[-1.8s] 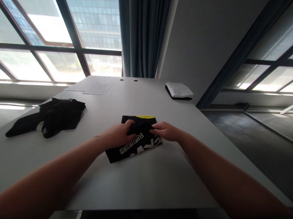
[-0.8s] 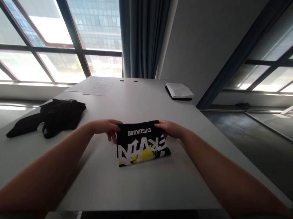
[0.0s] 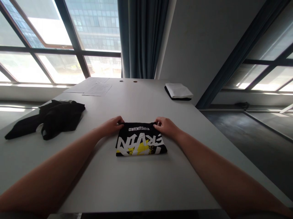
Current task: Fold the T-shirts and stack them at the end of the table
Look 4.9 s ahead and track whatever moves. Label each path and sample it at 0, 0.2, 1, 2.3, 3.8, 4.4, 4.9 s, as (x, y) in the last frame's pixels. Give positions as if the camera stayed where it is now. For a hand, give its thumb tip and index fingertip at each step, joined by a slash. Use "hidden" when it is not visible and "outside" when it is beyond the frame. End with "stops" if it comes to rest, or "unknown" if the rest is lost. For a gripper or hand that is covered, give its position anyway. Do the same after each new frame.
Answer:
black T-shirt with white and yellow print: (141, 139) (141, 139) (140, 140) (136, 137) (136, 135) stops
left hand: (123, 125)/(123, 124) (121, 126)/(122, 124) (142, 135)/(144, 126) (129, 121)/(128, 124) (129, 126)/(130, 120) (130, 124)/(132, 120) (139, 142)/(144, 140)
right hand: (154, 126)/(155, 126) (154, 125)/(154, 123) (151, 125)/(154, 127) (150, 132)/(143, 123) stops

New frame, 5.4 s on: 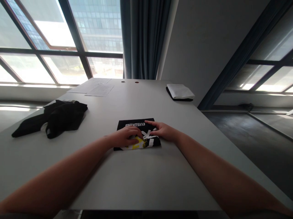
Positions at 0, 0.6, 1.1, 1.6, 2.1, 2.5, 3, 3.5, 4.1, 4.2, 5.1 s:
black T-shirt with white and yellow print: (137, 134) (137, 134) (138, 134) (138, 134) (138, 134) (138, 132) (141, 130) (141, 130) (153, 116) (157, 107) (178, 90)
left hand: (139, 142)/(144, 141) (138, 136)/(141, 134) (137, 133)/(140, 133) (136, 132)/(139, 132) (141, 141)/(146, 133) (140, 138)/(143, 129) (134, 131)/(136, 122) (131, 130)/(133, 121) (129, 127)/(130, 120) (129, 128)/(130, 120) (129, 124)/(131, 118)
right hand: (150, 134)/(144, 121) (149, 134)/(144, 121) (149, 134)/(144, 121) (150, 134)/(144, 121) (150, 133)/(145, 121) (149, 131)/(145, 121) (151, 128)/(147, 118) (148, 128)/(145, 120) (160, 111)/(151, 104) (163, 100)/(154, 94) (179, 93)/(186, 87)

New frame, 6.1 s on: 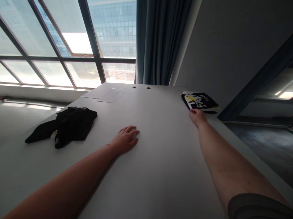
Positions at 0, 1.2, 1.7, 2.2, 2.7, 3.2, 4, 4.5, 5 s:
black Nike T-shirt: (68, 126) (92, 129) (117, 134) (119, 138) (142, 137) (146, 134) stops
left hand: (136, 138)/(138, 131) (130, 135)/(130, 134) (125, 135)/(125, 125) (99, 125)/(91, 119) (104, 124)/(97, 118) (98, 125)/(94, 124) (100, 126)/(100, 121) unknown
right hand: (190, 113)/(189, 111) (155, 167)/(148, 158) (153, 169)/(146, 154) (167, 158)/(166, 160) (195, 143)/(192, 140) (185, 137)/(183, 134) (180, 141)/(177, 134) (169, 152)/(164, 144) (170, 152)/(164, 144)

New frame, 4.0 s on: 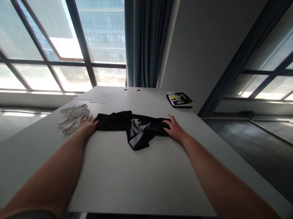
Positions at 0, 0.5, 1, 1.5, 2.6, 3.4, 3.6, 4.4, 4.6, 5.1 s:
black Nike T-shirt: (136, 127) (136, 126) (136, 127) (137, 127) (136, 128) (136, 128) (136, 128) (136, 128) (136, 128) (133, 134)
right hand: (164, 128)/(162, 123) (156, 135)/(152, 130) (156, 135)/(152, 130) (157, 135)/(153, 131) (158, 135)/(157, 135) (157, 137)/(155, 133) (157, 137)/(155, 133) (157, 135)/(156, 134) (158, 135)/(157, 134) (149, 141)/(149, 141)

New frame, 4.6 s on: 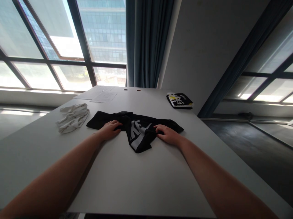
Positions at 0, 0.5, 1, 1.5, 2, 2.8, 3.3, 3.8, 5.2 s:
black Nike T-shirt: (136, 128) (133, 134) (131, 146) (137, 143) (139, 138) (134, 138) (132, 136) (133, 139) (151, 157)
left hand: (120, 130)/(123, 125) (120, 129)/(121, 121) (120, 125)/(121, 126) (115, 127)/(119, 122) (120, 131)/(120, 134) (130, 136)/(129, 132) (120, 130)/(117, 125) (120, 130)/(120, 124) (137, 151)/(143, 143)
right hand: (158, 135)/(157, 135) (149, 142)/(149, 141) (140, 157)/(140, 157) (147, 150)/(149, 145) (150, 141)/(150, 134) (143, 156)/(140, 149) (147, 152)/(145, 152) (142, 168)/(139, 162) (156, 140)/(158, 130)

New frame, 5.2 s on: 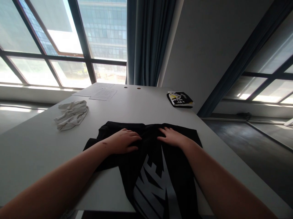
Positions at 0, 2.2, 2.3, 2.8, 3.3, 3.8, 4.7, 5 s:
black Nike T-shirt: (151, 155) (135, 160) (131, 161) (134, 168) (136, 169) (136, 163) (139, 161) (141, 160)
right hand: (157, 138)/(158, 128) (153, 154)/(149, 150) (153, 164)/(146, 156) (142, 156)/(136, 152) (148, 140)/(147, 139) (158, 138)/(163, 142) (166, 132)/(166, 130) (173, 129)/(178, 129)

